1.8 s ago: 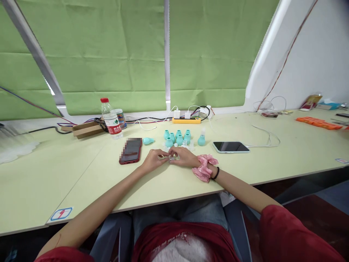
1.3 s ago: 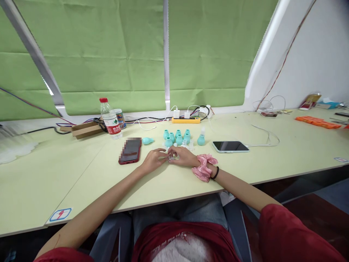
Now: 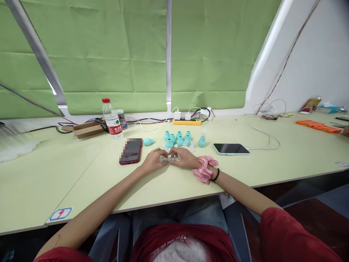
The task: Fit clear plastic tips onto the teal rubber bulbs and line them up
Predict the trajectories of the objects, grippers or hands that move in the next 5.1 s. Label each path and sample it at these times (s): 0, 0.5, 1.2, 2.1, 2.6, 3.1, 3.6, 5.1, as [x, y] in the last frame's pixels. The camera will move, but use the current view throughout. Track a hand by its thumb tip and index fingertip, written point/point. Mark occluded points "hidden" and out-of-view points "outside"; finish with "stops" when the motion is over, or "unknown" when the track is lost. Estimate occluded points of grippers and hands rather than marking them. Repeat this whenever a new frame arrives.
teal rubber bulb: [180, 142] [180, 142] [180, 142] [180, 141] [180, 141] [176, 142] [176, 149] [181, 156]
clear plastic tip: [170, 159] [170, 159] [169, 158] [167, 157] [168, 160] [165, 149] [166, 150] [172, 158]
left hand: [167, 161]/[169, 158] [166, 162]/[169, 159] [166, 162]/[169, 157] [166, 161]/[167, 158] [168, 163]/[170, 157] [165, 152]/[165, 147] [164, 150]/[166, 147] [174, 162]/[175, 155]
right hand: [171, 163]/[169, 156] [172, 162]/[169, 158] [172, 162]/[169, 154] [178, 144]/[179, 137] [181, 142]/[183, 140] [176, 147]/[177, 141] [175, 153]/[172, 146] [178, 165]/[178, 163]

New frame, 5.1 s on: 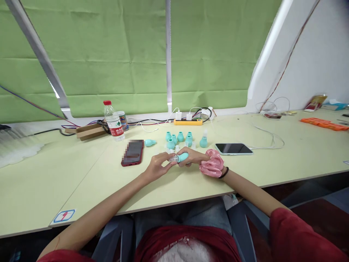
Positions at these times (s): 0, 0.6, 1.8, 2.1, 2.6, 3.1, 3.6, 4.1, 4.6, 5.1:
teal rubber bulb: [183, 157] [184, 159] [180, 154] [180, 161] [180, 156] [161, 139] stops
clear plastic tip: [174, 159] [172, 152] [170, 151] [169, 152] [170, 147] [161, 130] stops
left hand: [176, 163]/[177, 155] [168, 155]/[169, 145] [166, 149]/[168, 151] [165, 150]/[166, 151] [167, 142]/[167, 145] [162, 127]/[160, 128] [165, 138]/[165, 134] [163, 154]/[167, 150] [165, 155]/[167, 153] [165, 156]/[167, 156]
right hand: [180, 165]/[180, 164] [176, 157]/[176, 162] [172, 158]/[177, 161] [172, 155]/[171, 160] [176, 148]/[171, 152] [180, 142]/[180, 145] [177, 159]/[174, 152] [175, 157]/[171, 148] [172, 158]/[168, 151] [171, 158]/[168, 154]

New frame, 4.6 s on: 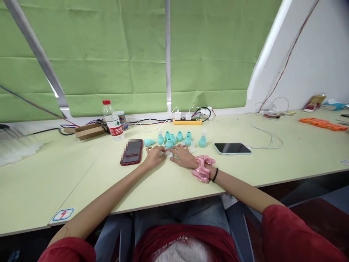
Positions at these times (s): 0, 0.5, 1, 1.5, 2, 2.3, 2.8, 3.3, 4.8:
right hand: [171, 158]/[167, 151] [170, 158]/[167, 154] [172, 156]/[166, 151] [171, 150]/[167, 148] [171, 152]/[168, 150] [171, 152]/[168, 152] [171, 155]/[168, 154] [170, 155]/[167, 153] [169, 160]/[163, 154]

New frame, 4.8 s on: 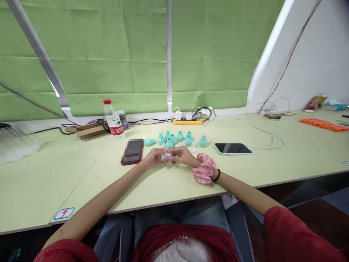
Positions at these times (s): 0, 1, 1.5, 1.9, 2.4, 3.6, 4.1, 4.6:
teal rubber bulb: [170, 144] [170, 144] [170, 144] [170, 144] [172, 145] [176, 152] [191, 138] [184, 144]
clear plastic tip: [166, 156] [165, 149] [163, 149] [163, 148] [163, 148] hidden hidden [157, 150]
left hand: [167, 151]/[168, 155] [165, 147]/[168, 144] [167, 153]/[166, 148] [165, 147]/[167, 144] [166, 152]/[167, 145] [156, 143]/[160, 140] [163, 151]/[160, 149] [160, 149]/[162, 148]
right hand: [170, 160]/[164, 154] [178, 154]/[176, 150] [176, 153]/[172, 147] [170, 156]/[167, 142] [172, 150]/[172, 146] [173, 155]/[171, 149] [188, 139]/[188, 138] [181, 147]/[181, 146]

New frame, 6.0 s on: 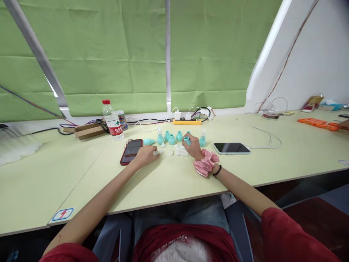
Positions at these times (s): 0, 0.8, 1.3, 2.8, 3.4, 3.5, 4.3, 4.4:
teal rubber bulb: [188, 141] [181, 150] [181, 141] [168, 145] stops
clear plastic tip: [156, 153] [167, 155] [169, 156] [162, 152] [164, 155] stops
left hand: [159, 154]/[157, 153] [167, 158]/[171, 152] [167, 157]/[171, 154] [165, 154]/[167, 154] [166, 158]/[168, 154] [167, 156]/[169, 151] [169, 157]/[170, 156] [170, 157]/[171, 156]
right hand: [184, 142]/[184, 142] [178, 153]/[176, 153] [180, 145]/[179, 139] [182, 154]/[177, 151] [184, 144]/[181, 140] [184, 146]/[180, 141] [188, 143]/[183, 139] [188, 143]/[183, 139]

